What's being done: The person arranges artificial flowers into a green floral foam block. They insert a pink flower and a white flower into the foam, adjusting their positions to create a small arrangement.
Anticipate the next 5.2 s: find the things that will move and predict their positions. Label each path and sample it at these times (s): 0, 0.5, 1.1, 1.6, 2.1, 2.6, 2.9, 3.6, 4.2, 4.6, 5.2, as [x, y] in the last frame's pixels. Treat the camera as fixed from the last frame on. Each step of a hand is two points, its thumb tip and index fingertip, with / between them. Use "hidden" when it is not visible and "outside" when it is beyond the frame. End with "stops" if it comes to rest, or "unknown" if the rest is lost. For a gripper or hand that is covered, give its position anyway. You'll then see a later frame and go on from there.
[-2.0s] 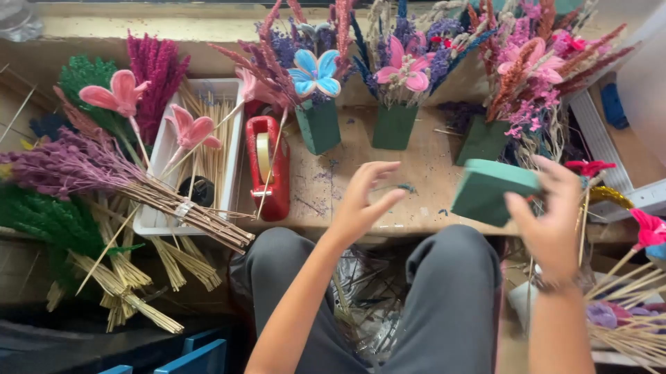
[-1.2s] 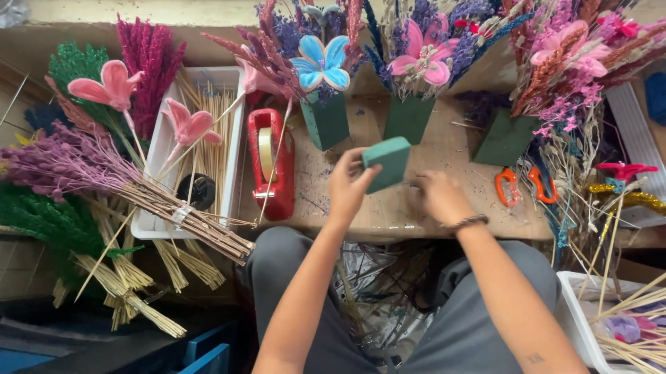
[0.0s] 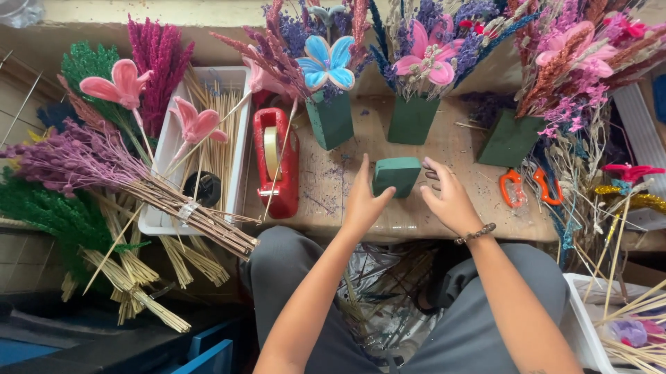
green floral foam block: [396, 176] [398, 178] [409, 183] [404, 181] [404, 184] [403, 174] [405, 175] [397, 178] stops
left hand: [394, 187]/[365, 154] [384, 195]/[374, 178] [416, 198]/[413, 175] [400, 210]/[378, 173] [398, 217]/[382, 190] [399, 189]/[374, 170] [401, 185]/[382, 164] [387, 184]/[387, 171] [384, 183]/[386, 169] [381, 182]/[383, 169] [380, 179]/[375, 162]
right hand: [424, 187]/[428, 159] [412, 189]/[414, 168] [427, 165]/[427, 156] [423, 174]/[433, 161] [416, 189]/[425, 173] [426, 176]/[421, 160] [416, 185]/[424, 168] [408, 190]/[403, 170] [422, 193]/[419, 180] [430, 186]/[430, 185] [416, 186]/[412, 159]

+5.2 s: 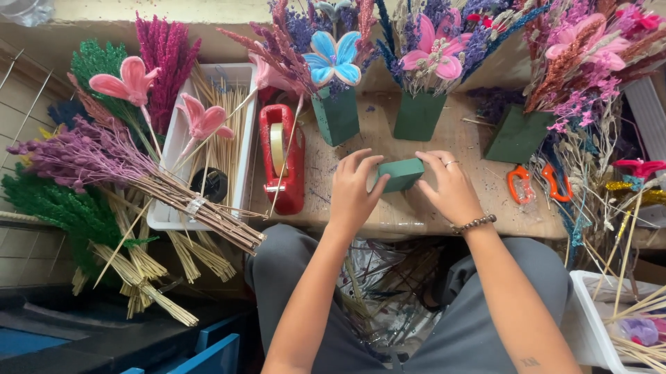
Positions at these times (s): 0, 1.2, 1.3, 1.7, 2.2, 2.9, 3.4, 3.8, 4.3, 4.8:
light pink pipe-cleaner flower on a stick: [264, 74] [264, 74] [264, 74] [238, 19] hidden hidden [228, 75] stops
left hand: [386, 175]/[381, 158] [219, 135]/[206, 135] [218, 144]/[206, 144] [197, 110]/[198, 111] [301, 90]/[325, 74] [196, 133]/[209, 114] [295, 199]/[298, 192] [248, 233]/[237, 233] [267, 212]/[270, 217] [251, 200]/[256, 192]

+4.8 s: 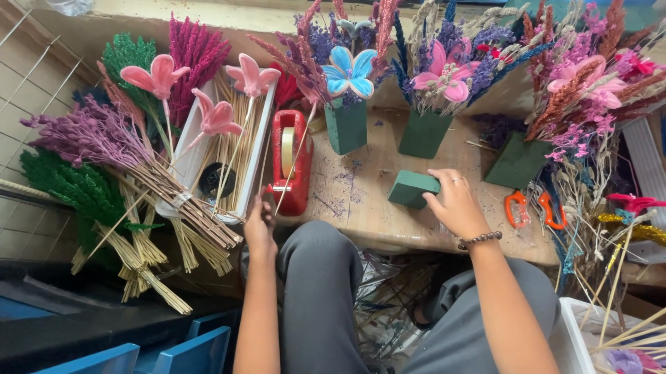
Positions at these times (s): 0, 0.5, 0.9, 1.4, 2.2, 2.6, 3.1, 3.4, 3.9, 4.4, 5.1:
hot pink pipe-cleaner flower on a stick: [285, 85] [284, 90] [297, 96] [236, 25] [644, 161] [643, 102] [601, 105] [626, 139] [625, 109] [627, 110] [632, 113]
light pink pipe-cleaner flower on a stick: [314, 95] [314, 95] [314, 95] [314, 95] [314, 95] [314, 95] [329, 102] [337, 106] [349, 112] [218, 19] [226, 79]
blue flower arrangement in green foam: [348, 88] [348, 88] [348, 88] [348, 88] [348, 88] [325, 91] [327, 118] [449, 140] [469, 122] [462, 120] [353, 92]
left hand: [258, 197]/[264, 190] [261, 198]/[263, 187] [265, 207]/[267, 192] [254, 229]/[250, 212] [354, 211]/[364, 202] [350, 125]/[312, 122] [345, 163]/[326, 145] [422, 198]/[401, 155] [325, 174]/[326, 175] [209, 133]/[177, 113] [371, 149]/[344, 114]
right hand: [427, 194]/[431, 173] [426, 195]/[430, 174] [426, 195]/[430, 173] [413, 193]/[433, 161] [521, 188]/[496, 189] [505, 196]/[497, 173] [449, 186]/[485, 190] [448, 198]/[482, 198] [478, 185]/[517, 190] [471, 184]/[511, 190] [530, 171]/[501, 179]

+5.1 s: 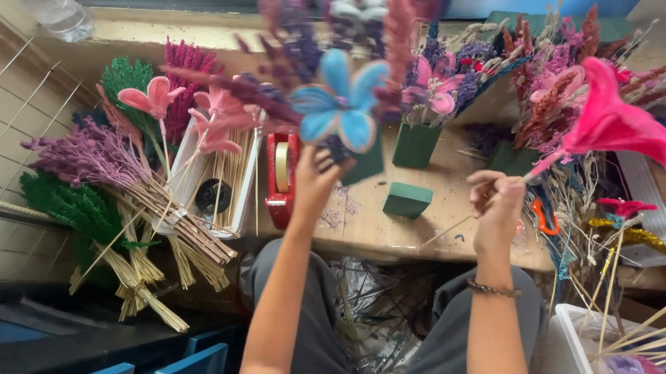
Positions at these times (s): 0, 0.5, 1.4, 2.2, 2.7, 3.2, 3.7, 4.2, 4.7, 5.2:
hot pink pipe-cleaner flower on a stick: [606, 123] [622, 125] [542, 197] [458, 232] [409, 158] [400, 146] [385, 150] [375, 153] [361, 168] [357, 155]
blue flower arrangement in green foam: [339, 109] [329, 101] [336, 101] stops
left hand: [361, 162]/[333, 130] [331, 139]/[318, 120] [394, 206]/[403, 192] [439, 230]/[448, 222] [408, 201]/[407, 192] [409, 199]/[411, 193] [404, 197]/[405, 195] [410, 199]/[406, 195] [405, 204]/[410, 200] [388, 194]/[383, 199]
right hand: [514, 180]/[488, 188] [556, 181]/[518, 189] [508, 195]/[475, 212] [444, 221]/[428, 230] [409, 216]/[392, 221] [420, 213]/[406, 219] [418, 210]/[404, 215] [414, 212]/[409, 208] [408, 218]/[409, 220] [400, 227]/[392, 227]

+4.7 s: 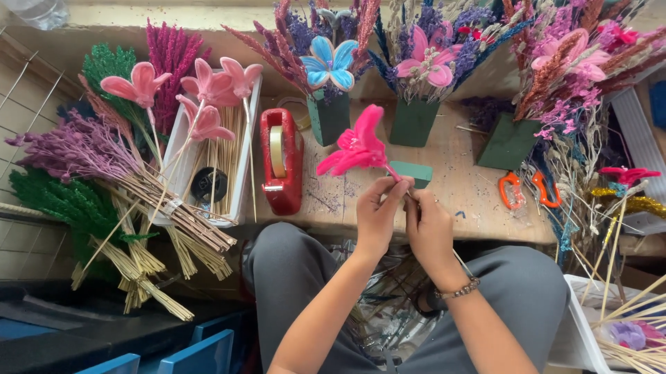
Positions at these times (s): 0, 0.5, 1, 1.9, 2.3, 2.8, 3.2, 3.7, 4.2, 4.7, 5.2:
hot pink pipe-cleaner flower on a stick: [358, 149] [353, 135] [578, 57] [583, 109] [595, 112] [582, 119] [582, 116] [578, 110] [577, 105] [563, 100] [486, 115]
left hand: [405, 183]/[410, 180] [387, 174]/[382, 179] [408, 186]/[394, 149] [404, 186]/[399, 167] stops
right hand: [408, 198]/[409, 200] [400, 207]/[392, 208] [473, 175]/[460, 170] [454, 151]/[449, 144] [450, 150]/[445, 144] [447, 151]/[444, 145] [448, 151]/[445, 146] [447, 151]/[443, 145] [449, 151]/[445, 144] [443, 152]/[440, 149] [424, 167]/[423, 166]

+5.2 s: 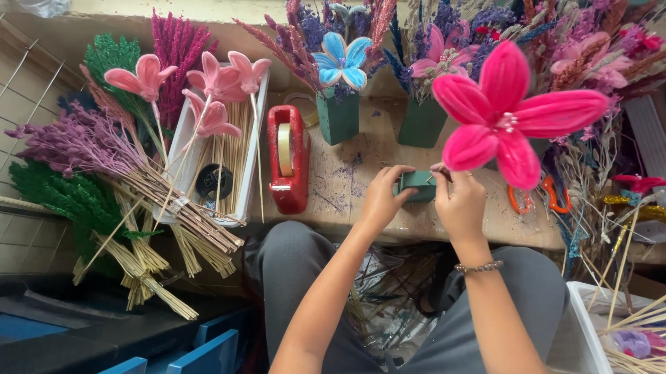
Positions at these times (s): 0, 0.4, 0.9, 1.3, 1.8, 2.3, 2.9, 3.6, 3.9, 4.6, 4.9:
green floral foam block: [418, 186] [413, 185] [423, 187] [429, 187] [430, 180] [430, 174] [435, 187] [376, 154] [365, 152] [393, 173] [405, 182]
hot pink pipe-cleaner flower on a stick: [505, 119] [477, 141] [592, 126] [584, 127] [514, 144] [509, 132] [518, 126] [331, 67] [305, 77] [414, 168] [463, 204]
left hand: [414, 190]/[413, 169] [414, 189]/[410, 168] [430, 201]/[420, 178] [436, 202]/[425, 183] [438, 196]/[424, 173] [442, 186]/[426, 161] [452, 197]/[433, 182] [384, 145]/[367, 130] [366, 142]/[352, 130] [409, 182]/[396, 159] [419, 199]/[412, 171]
right hand: [437, 170]/[436, 169] [436, 168]/[435, 166] [485, 155]/[480, 151] [479, 160]/[475, 165] [459, 160]/[464, 162] [470, 164]/[479, 147] [469, 154]/[461, 160] [435, 174]/[427, 170] [391, 193]/[387, 197] [407, 186]/[402, 198] [411, 188]/[408, 197]

